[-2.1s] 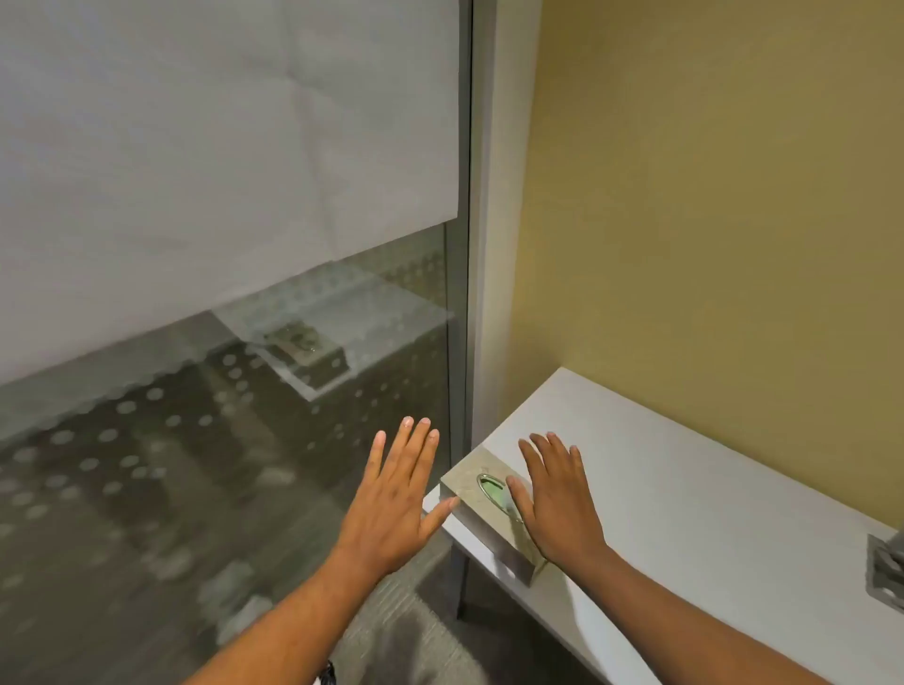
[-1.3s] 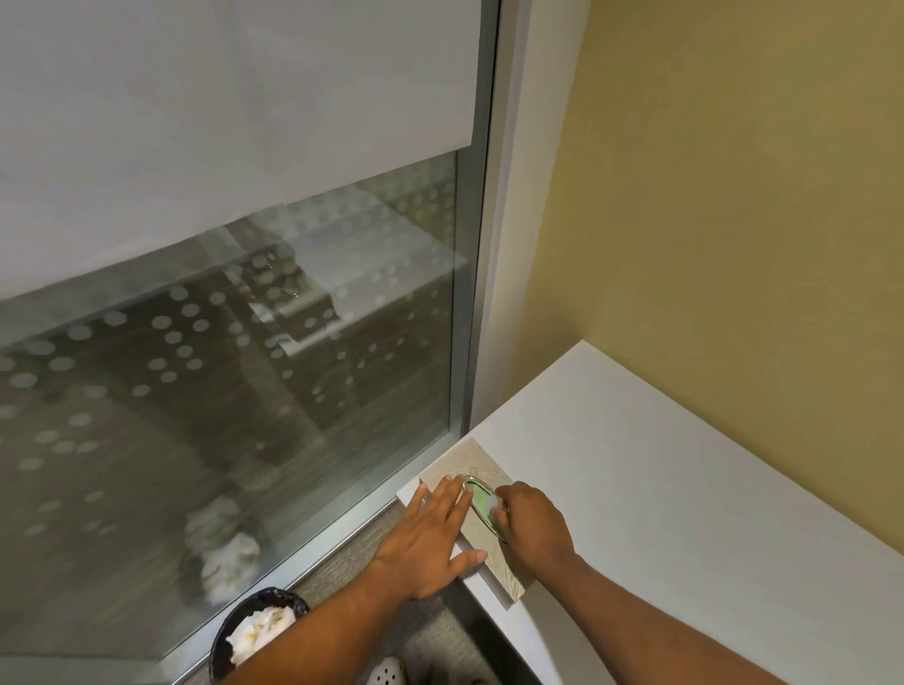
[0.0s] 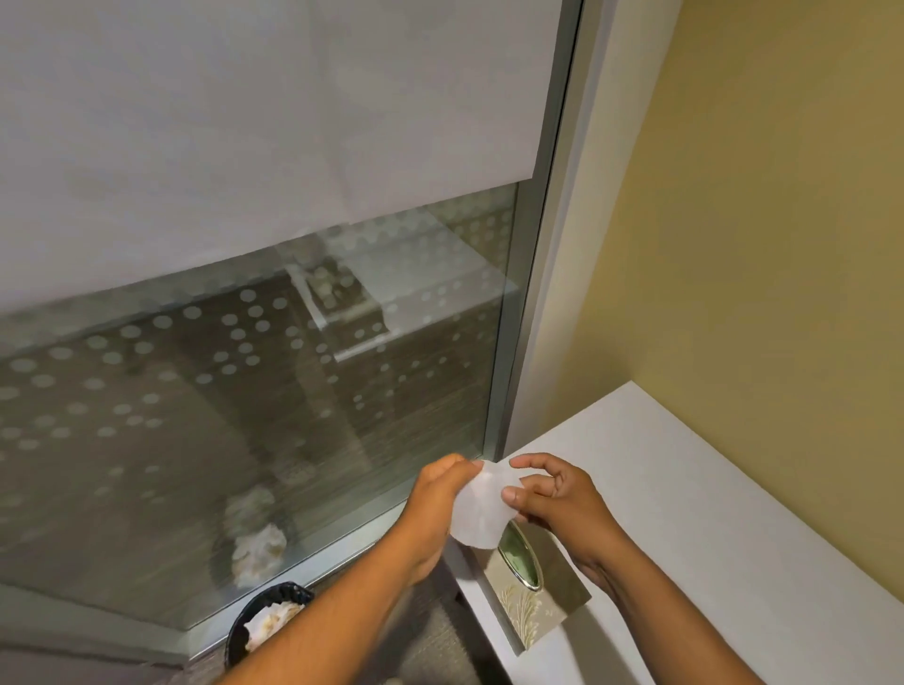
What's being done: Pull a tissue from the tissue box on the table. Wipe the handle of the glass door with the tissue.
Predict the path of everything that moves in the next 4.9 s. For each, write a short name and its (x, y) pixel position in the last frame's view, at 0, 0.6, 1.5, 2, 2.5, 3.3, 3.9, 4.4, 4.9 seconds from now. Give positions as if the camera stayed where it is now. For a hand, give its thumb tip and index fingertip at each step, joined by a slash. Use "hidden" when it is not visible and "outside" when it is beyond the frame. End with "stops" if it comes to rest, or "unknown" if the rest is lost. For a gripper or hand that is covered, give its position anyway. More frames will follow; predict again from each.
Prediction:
white paper tissue: (486, 504) (394, 548) outside outside outside outside outside outside outside
left hand: (479, 465)/(477, 487) (371, 524)/(371, 532) outside outside outside outside outside outside outside
right hand: (502, 488)/(510, 462) (381, 508)/(374, 505) outside outside outside outside outside outside outside

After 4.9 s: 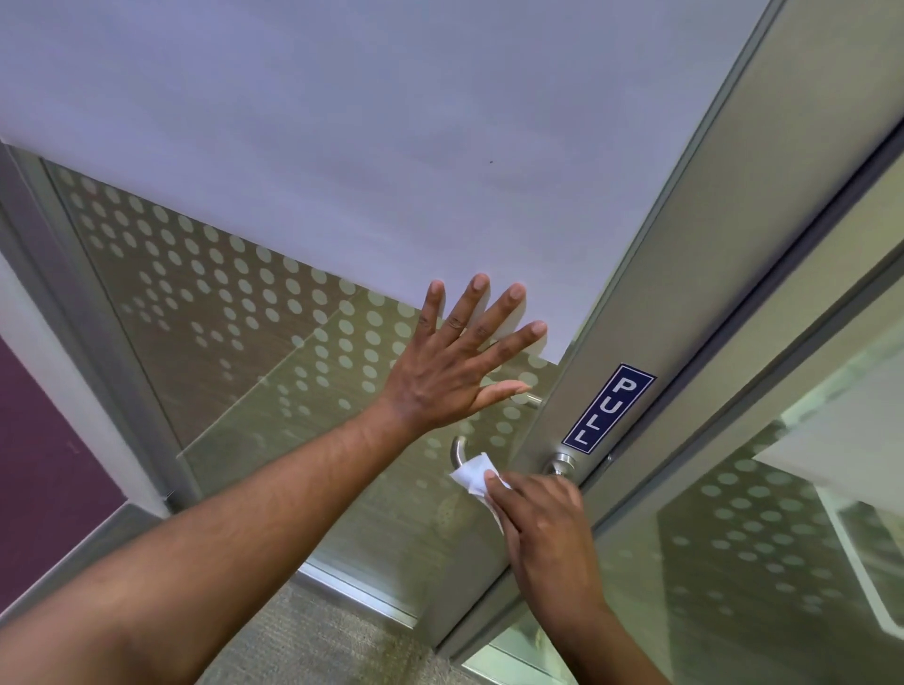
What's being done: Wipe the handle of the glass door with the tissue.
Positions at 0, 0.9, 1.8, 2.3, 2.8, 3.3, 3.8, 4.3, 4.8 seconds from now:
white paper tissue: (480, 480) (504, 493) (519, 517) (533, 518) (533, 510) (467, 488) (465, 471) (453, 473) (531, 521)
right hand: (497, 506)/(491, 479) (514, 505)/(511, 490) (552, 489)/(556, 483) (560, 493)/(560, 484) (565, 500)/(555, 487) (473, 495)/(470, 470) (458, 473)/(455, 452) (450, 474)/(449, 452) (531, 525)/(528, 499)

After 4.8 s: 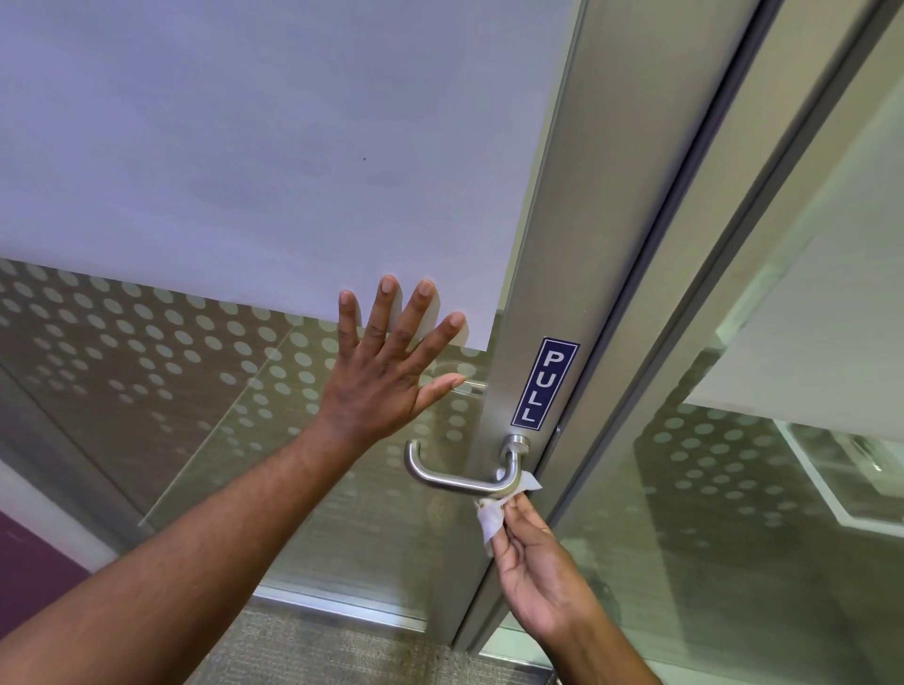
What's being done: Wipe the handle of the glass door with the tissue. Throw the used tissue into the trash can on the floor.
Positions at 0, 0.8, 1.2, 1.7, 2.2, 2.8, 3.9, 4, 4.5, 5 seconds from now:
white paper tissue: (499, 507) (617, 564) (737, 647) outside outside (796, 640) outside outside outside hidden
left hand: (460, 375)/(450, 311) (620, 549)/(613, 551) (763, 626)/(747, 631) (831, 669)/(826, 669) (816, 682)/outside (797, 641)/(795, 615) outside outside (670, 683)/(684, 680) outside/(706, 648)
right hand: (498, 511)/(493, 486) (633, 554)/(606, 519) (761, 642)/(742, 631) outside outside (824, 656)/(813, 635) outside outside outside outside

